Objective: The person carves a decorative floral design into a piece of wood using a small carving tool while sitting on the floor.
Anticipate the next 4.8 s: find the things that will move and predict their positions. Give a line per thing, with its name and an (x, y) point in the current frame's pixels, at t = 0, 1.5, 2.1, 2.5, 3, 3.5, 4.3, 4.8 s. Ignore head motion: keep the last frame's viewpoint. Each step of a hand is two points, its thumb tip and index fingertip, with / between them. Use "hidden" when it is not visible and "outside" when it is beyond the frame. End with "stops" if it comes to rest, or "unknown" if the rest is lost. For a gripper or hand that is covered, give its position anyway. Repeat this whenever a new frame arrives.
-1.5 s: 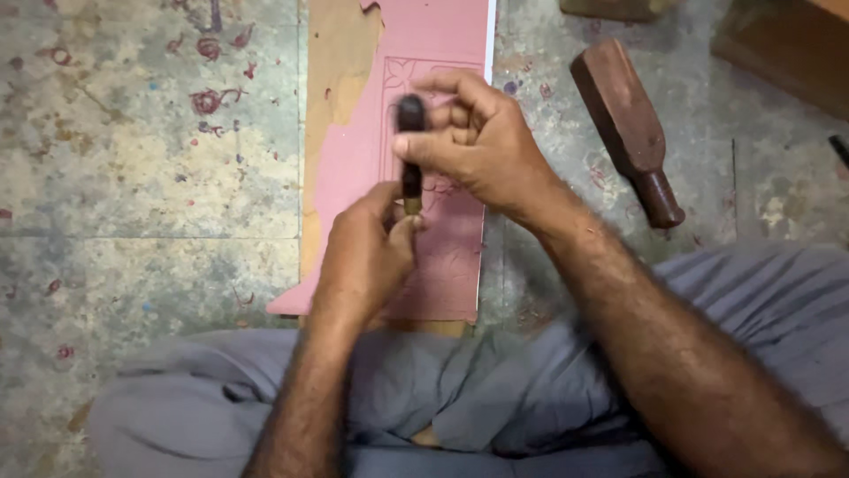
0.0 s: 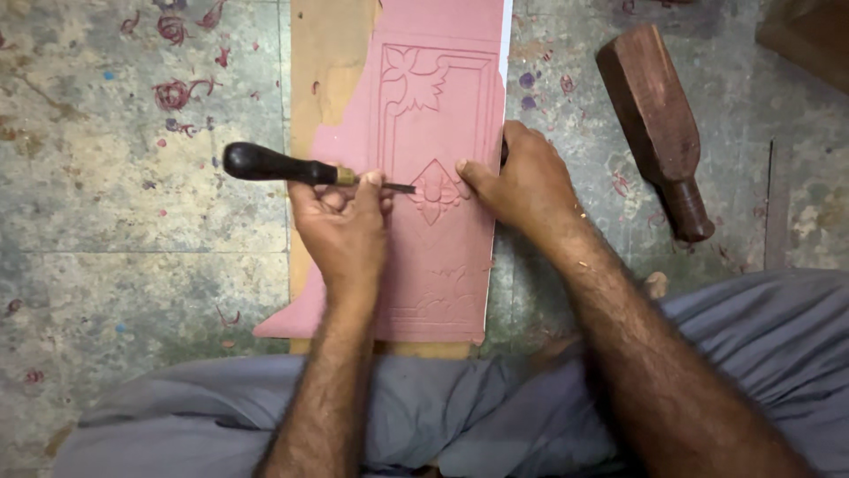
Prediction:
black-handled carving chisel: (318, 173) (316, 193) (313, 197) (313, 195) (308, 191) (313, 154) (519, 99) (519, 95)
left hand: (374, 176)/(339, 166) (366, 183)/(336, 182) (363, 185)/(332, 189) (366, 182)/(335, 181) (361, 179)/(329, 182) (374, 159)/(351, 155) (419, 187)/(421, 174) (416, 192)/(428, 175)
right hand: (465, 167)/(496, 141) (459, 169)/(492, 141) (457, 171)/(495, 142) (457, 172)/(494, 142) (452, 173)/(492, 143) (456, 162)/(490, 139) (510, 96)/(500, 109) (515, 93)/(504, 101)

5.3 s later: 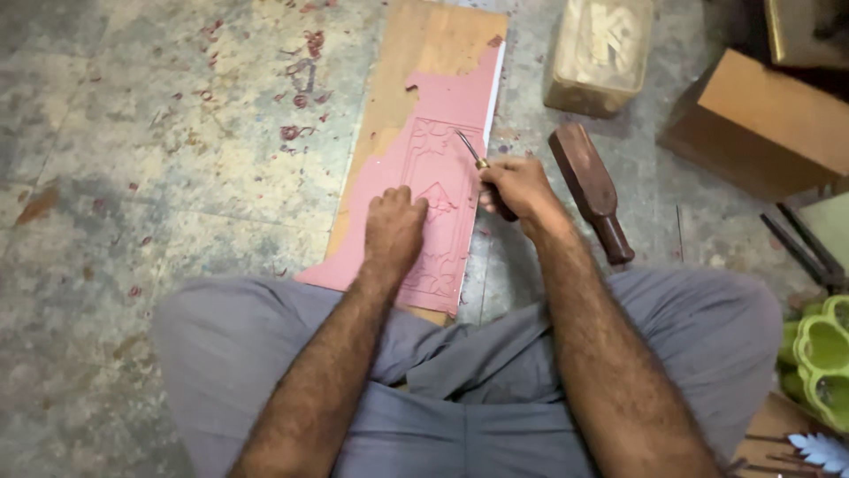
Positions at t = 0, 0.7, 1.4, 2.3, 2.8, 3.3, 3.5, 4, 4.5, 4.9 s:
black-handled carving chisel: (487, 174) (477, 206) (475, 204) (465, 209) (466, 206) (481, 212) (455, 229) (429, 263) stops
left hand: (413, 214)/(419, 208) (345, 230)/(321, 231) (376, 246)/(351, 238) (411, 201)/(417, 198) (403, 201)/(410, 193) (389, 121)/(387, 87) (373, 169)/(377, 171) (431, 234)/(433, 249) (429, 235)/(427, 257) (430, 236)/(429, 257)
right hand: (484, 172)/(481, 180) (469, 211)/(470, 216) (463, 208)/(466, 211) (454, 213)/(457, 215) (456, 210)/(457, 208) (470, 209)/(478, 195) (445, 230)/(445, 220) (425, 266)/(429, 246) stops

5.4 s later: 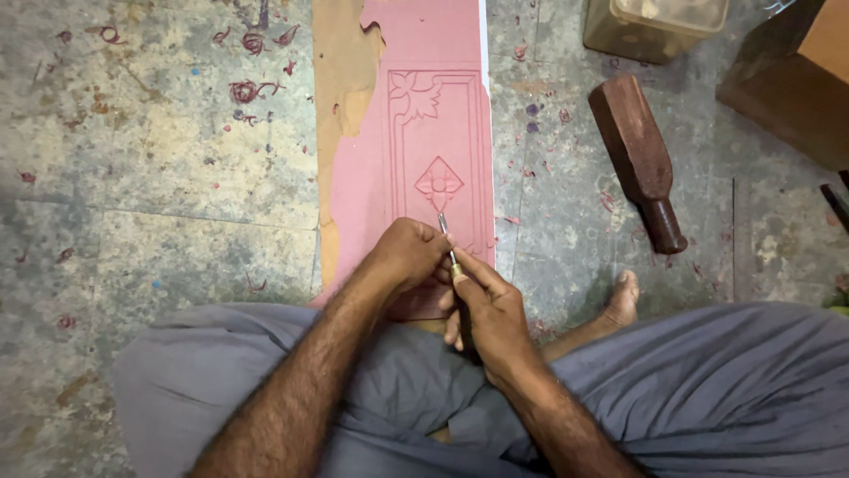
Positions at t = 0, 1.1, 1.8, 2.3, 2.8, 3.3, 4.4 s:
black-handled carving chisel: (458, 278) (457, 266) (459, 271) (455, 267) (440, 260) (442, 262) (425, 256)
left hand: (450, 237)/(452, 259) (449, 222)/(450, 247) (445, 229)/(451, 247) (446, 228)/(449, 250) (440, 219)/(443, 244) (440, 209)/(438, 234) (435, 205)/(436, 228)
right hand: (458, 278)/(450, 250) (458, 263)/(447, 237) (462, 266)/(448, 242) (458, 260)/(445, 237) (443, 252)/(439, 224) (444, 246)/(437, 217) (431, 240)/(429, 208)

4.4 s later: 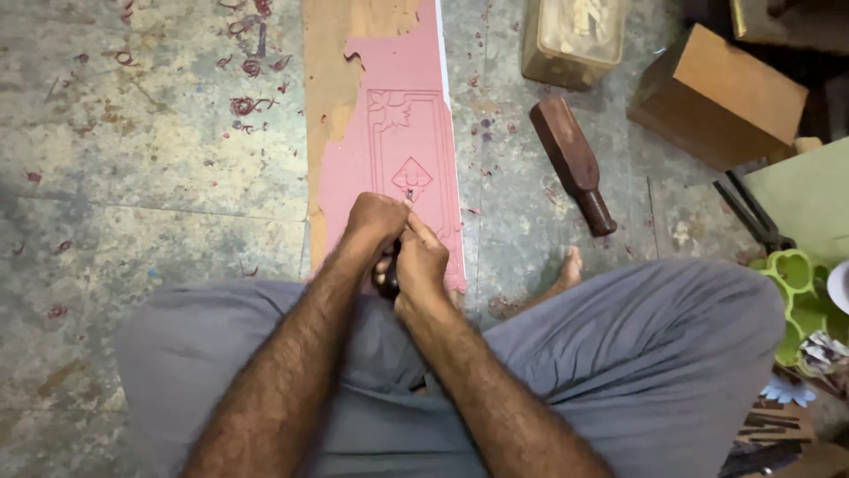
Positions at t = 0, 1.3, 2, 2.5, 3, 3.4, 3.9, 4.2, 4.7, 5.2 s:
black-handled carving chisel: (397, 243) (406, 245) (447, 248) (425, 250) (423, 250) (409, 249) (406, 245) (399, 244) (446, 248) (413, 247)
left hand: (403, 204)/(404, 223) (403, 208)/(400, 225) (402, 213)/(405, 190) (407, 216)/(412, 229) (406, 218)/(410, 230) (402, 214)/(404, 227) (403, 210)/(399, 222) (400, 209)/(394, 223) (401, 196)/(409, 190) (403, 210)/(401, 223)
right hand: (401, 227)/(399, 204) (409, 235)/(399, 211) (447, 241)/(439, 228) (423, 241)/(416, 219) (421, 241)/(410, 222) (406, 239)/(401, 217) (406, 234)/(402, 212) (398, 228)/(394, 207) (448, 234)/(444, 214) (414, 240)/(407, 219)

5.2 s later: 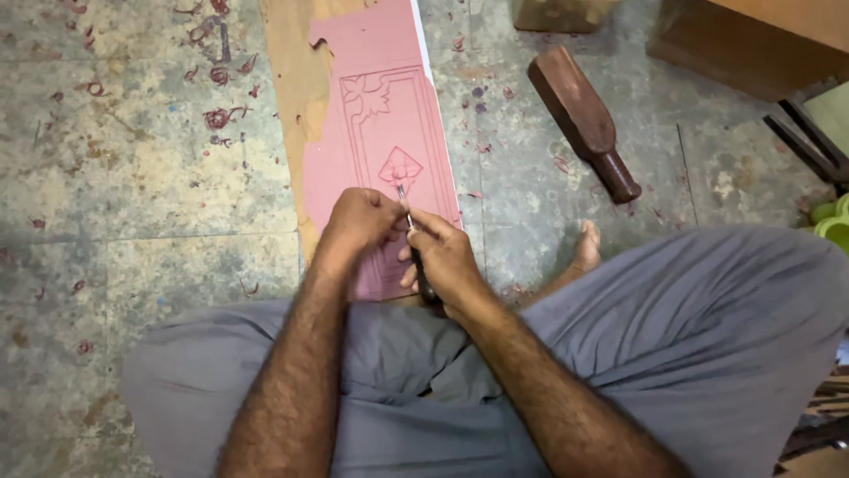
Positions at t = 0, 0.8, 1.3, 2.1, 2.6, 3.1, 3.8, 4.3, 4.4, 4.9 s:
black-handled carving chisel: (414, 243) (394, 235) (415, 238) (411, 243) (406, 238) (400, 233) (429, 200) (429, 243) (426, 243) (417, 243)
left hand: (401, 201)/(401, 215) (391, 194)/(390, 210) (370, 174)/(374, 149) (396, 205)/(397, 216) (392, 204)/(392, 216) (393, 199)/(392, 208) (389, 199)/(401, 195) (394, 197)/(397, 187) (401, 200)/(402, 197) (406, 205)/(403, 222)
right hand: (413, 236)/(406, 212) (389, 213)/(380, 193) (411, 222)/(409, 203) (407, 231)/(399, 213) (403, 224)/(397, 207) (401, 218)/(389, 200) (428, 178)/(420, 172) (424, 222)/(418, 208) (420, 224)/(414, 206) (412, 223)/(405, 207)

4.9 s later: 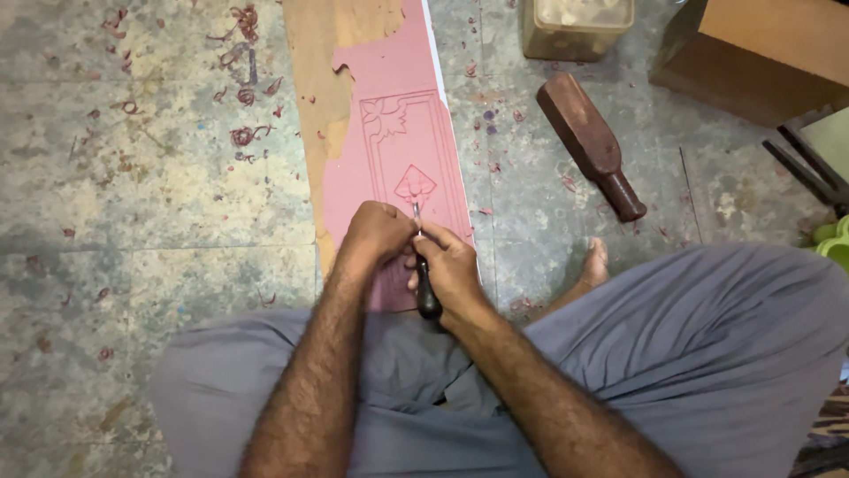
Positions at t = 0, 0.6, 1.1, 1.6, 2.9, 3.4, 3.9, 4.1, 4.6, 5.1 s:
black-handled carving chisel: (422, 259) (407, 248) (417, 255) (418, 251) (445, 230) (443, 257) (417, 269) (416, 269) (415, 264) (411, 263)
left hand: (412, 223)/(409, 239) (407, 212)/(405, 227) (415, 220)/(414, 233) (413, 203)/(413, 216) (403, 217)/(405, 210) (407, 233)/(398, 197) (408, 227)/(407, 241) (403, 231)/(401, 243) (401, 232)/(399, 244) (396, 227)/(393, 241)
right hand: (417, 240)/(411, 224) (412, 220)/(402, 208) (416, 234)/(410, 217) (419, 227)/(418, 205) (445, 205)/(437, 202) (437, 251)/(431, 246) (409, 257)/(409, 231) (410, 256)/(407, 235) (408, 252)/(405, 231) (404, 249)/(400, 229)

